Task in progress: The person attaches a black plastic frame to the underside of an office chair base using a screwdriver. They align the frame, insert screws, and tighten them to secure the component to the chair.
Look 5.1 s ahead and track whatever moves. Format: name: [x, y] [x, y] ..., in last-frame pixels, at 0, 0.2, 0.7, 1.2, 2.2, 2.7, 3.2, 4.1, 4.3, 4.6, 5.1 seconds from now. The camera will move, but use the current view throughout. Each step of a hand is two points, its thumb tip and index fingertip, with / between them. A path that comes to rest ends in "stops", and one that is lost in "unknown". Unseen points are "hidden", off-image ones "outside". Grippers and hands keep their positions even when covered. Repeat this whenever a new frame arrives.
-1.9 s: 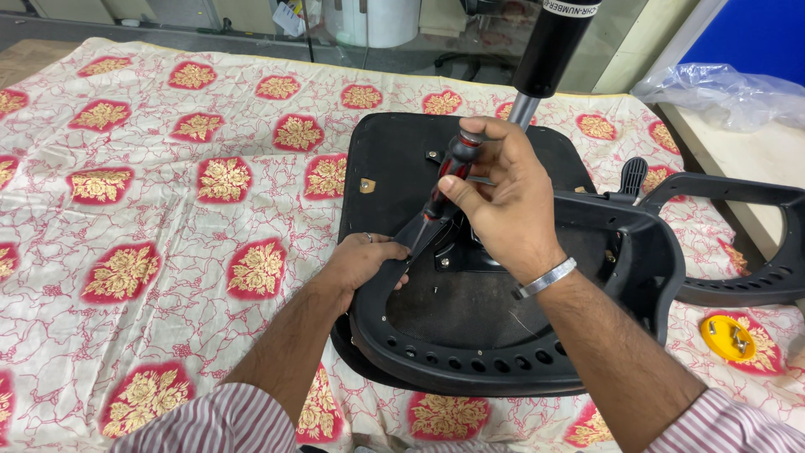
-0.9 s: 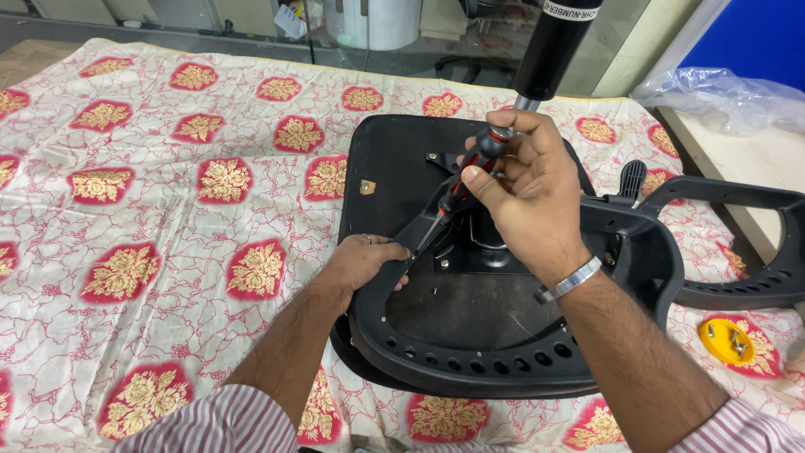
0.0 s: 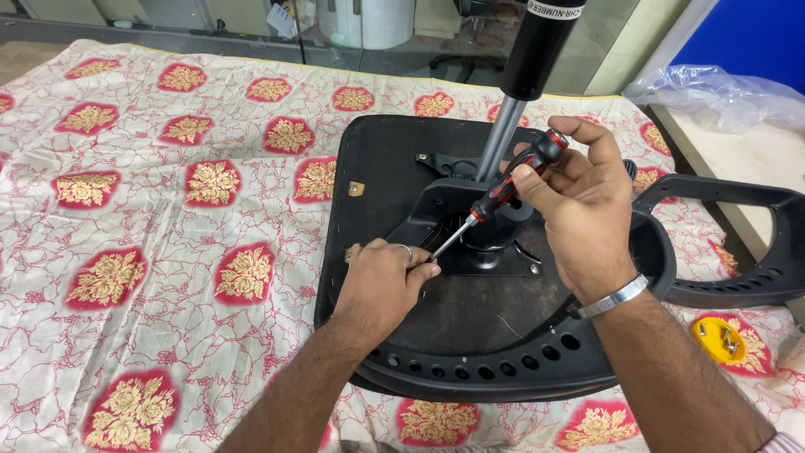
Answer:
red and black screwdriver: [506, 187] [503, 189] [477, 195] [462, 200] [429, 205] [407, 207] [401, 205] [353, 200] [350, 199] [347, 198] [352, 193]
black plastic armrest frame: [485, 375] [487, 373] [485, 370] [486, 371] [460, 354] [443, 344] [442, 344] [419, 337] [418, 336] [416, 338] [418, 344]
left hand: [435, 269]/[427, 265] [433, 280]/[427, 274] [426, 295]/[420, 299] [384, 278]/[382, 266] [349, 266]/[324, 235] [332, 241]/[337, 239] [316, 232]/[313, 245] [310, 237]/[319, 246] [309, 238]/[319, 248] [309, 238]/[315, 250] [309, 238]/[315, 254]
right hand: [521, 173]/[552, 126] [519, 174]/[550, 127] [487, 184]/[509, 138] [471, 187]/[488, 143] [438, 190]/[455, 144] [409, 203]/[421, 157] [395, 214]/[416, 152] [344, 205]/[377, 143] [335, 207]/[373, 153] [336, 199]/[367, 155] [344, 194]/[363, 147]

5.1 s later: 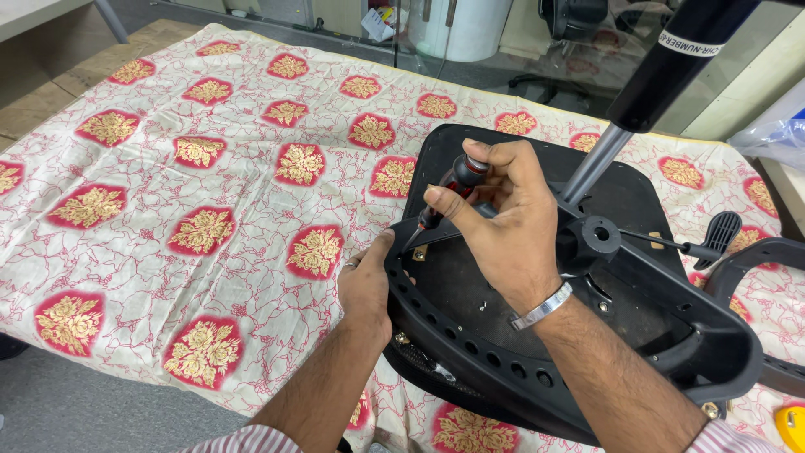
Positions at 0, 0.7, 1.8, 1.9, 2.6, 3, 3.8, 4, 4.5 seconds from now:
red and black screwdriver: [447, 198] [446, 195] [434, 192] [433, 191] [439, 190] [437, 191] [468, 207] [464, 202] [463, 196]
right hand: [439, 197]/[468, 156] [453, 192]/[465, 153] [436, 184]/[449, 138] [435, 179]/[449, 134] [439, 179]/[456, 136] [429, 188]/[457, 141] [474, 188]/[503, 139] [467, 185]/[482, 143] [464, 186]/[487, 132]

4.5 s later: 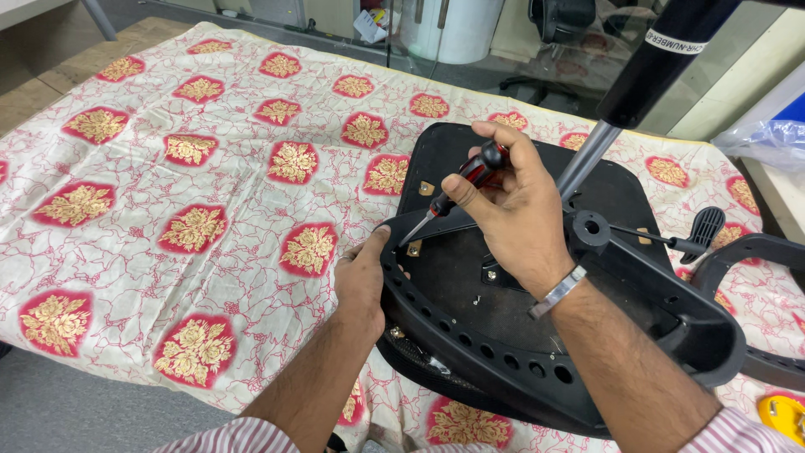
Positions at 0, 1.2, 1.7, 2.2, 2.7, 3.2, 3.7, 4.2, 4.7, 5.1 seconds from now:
red and black screwdriver: [458, 190] [494, 241] [493, 240] [489, 237] [485, 235] [487, 233] [486, 233] [512, 230] [567, 244] [557, 246]
black plastic armrest frame: [465, 344] [489, 358] [486, 356] [485, 356] [487, 358] [490, 359] [488, 360] [488, 363] [488, 368] [494, 360]
left hand: [384, 227]/[380, 243] [390, 251]/[386, 248] [387, 249]/[389, 245] [385, 259]/[387, 242] [388, 251]/[387, 244] [400, 255]/[387, 247] [380, 256]/[382, 247] [401, 253]/[396, 245] [485, 302]/[476, 306] [428, 223]/[429, 217]
right hand: [459, 180]/[480, 127] [498, 230]/[535, 179] [493, 234]/[523, 183] [491, 231]/[521, 179] [485, 227]/[514, 175] [487, 224]/[516, 174] [488, 223]/[516, 173] [517, 220]/[554, 169] [575, 232]/[617, 189] [557, 237]/[594, 196]

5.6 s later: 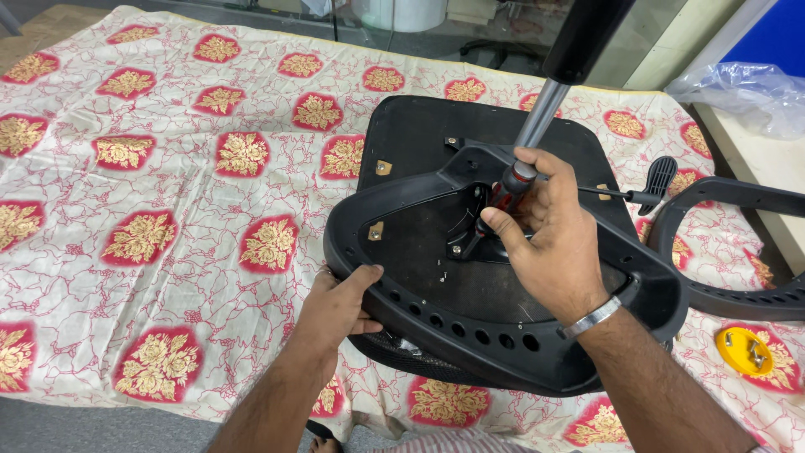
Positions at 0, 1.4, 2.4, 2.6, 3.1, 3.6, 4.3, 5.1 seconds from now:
red and black screwdriver: [501, 204] [436, 192] [427, 196] [433, 191] stops
black plastic armrest frame: [436, 325] [408, 294] stops
left hand: [377, 264]/[367, 274] [361, 235]/[366, 234] [361, 233]/[350, 230] [361, 233]/[354, 229] [362, 233]/[359, 234] stops
right hand: [489, 215]/[522, 152] [411, 203]/[474, 160] [439, 196]/[449, 154] [437, 185]/[453, 155] [443, 191]/[454, 144] [427, 183]/[459, 138] [452, 182]/[468, 153] [447, 186]/[466, 137]

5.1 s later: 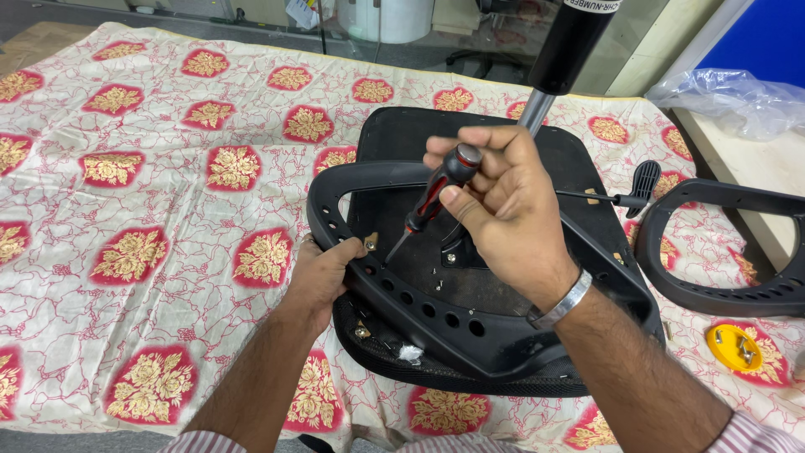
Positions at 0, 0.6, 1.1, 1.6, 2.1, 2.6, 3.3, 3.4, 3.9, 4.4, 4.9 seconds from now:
red and black screwdriver: [433, 199] [432, 195] [432, 193] [432, 189] [431, 191] [430, 191] [429, 191] [429, 190] [467, 178] [525, 184] [546, 201]
black plastic armrest frame: [406, 302] [407, 303] [407, 302] [407, 303] [407, 302] [406, 302] [406, 303] [407, 303] [405, 301] [430, 315] [429, 318]
left hand: [361, 245]/[359, 243] [361, 245]/[358, 243] [361, 246]/[361, 244] [361, 246]/[358, 244] [362, 246]/[359, 244] [360, 246]/[357, 244] [361, 246]/[355, 243] [360, 246]/[356, 243] [350, 235]/[286, 207] [443, 255]/[436, 246] [444, 274]/[454, 249]
right hand: [444, 194]/[461, 146] [443, 180]/[458, 143] [448, 175]/[454, 134] [449, 177]/[458, 127] [435, 180]/[449, 130] [444, 179]/[454, 130] [442, 177]/[456, 131] [441, 178]/[455, 129] [490, 166]/[520, 118] [556, 172]/[595, 132] [579, 189]/[619, 152]

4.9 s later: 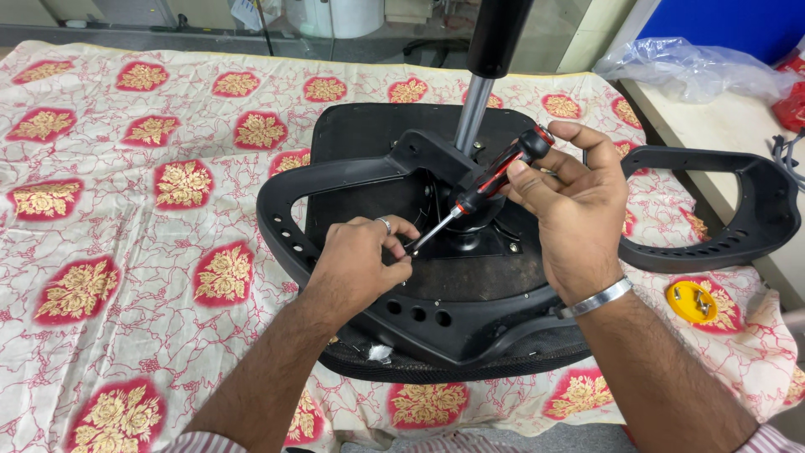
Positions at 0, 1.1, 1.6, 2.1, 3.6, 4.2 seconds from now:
red and black screwdriver: [491, 182] [504, 217] [503, 219] [487, 221] [493, 229] [485, 227]
left hand: [405, 266]/[413, 240] [445, 360]/[422, 300] [446, 361]/[420, 306] [456, 351]/[418, 290] [451, 356]/[420, 292] [449, 351]/[417, 290]
right hand: [519, 167]/[552, 127] [500, 227]/[542, 169] [500, 229]/[550, 167] [483, 233]/[529, 173] [480, 230]/[537, 198] [488, 227]/[521, 192]

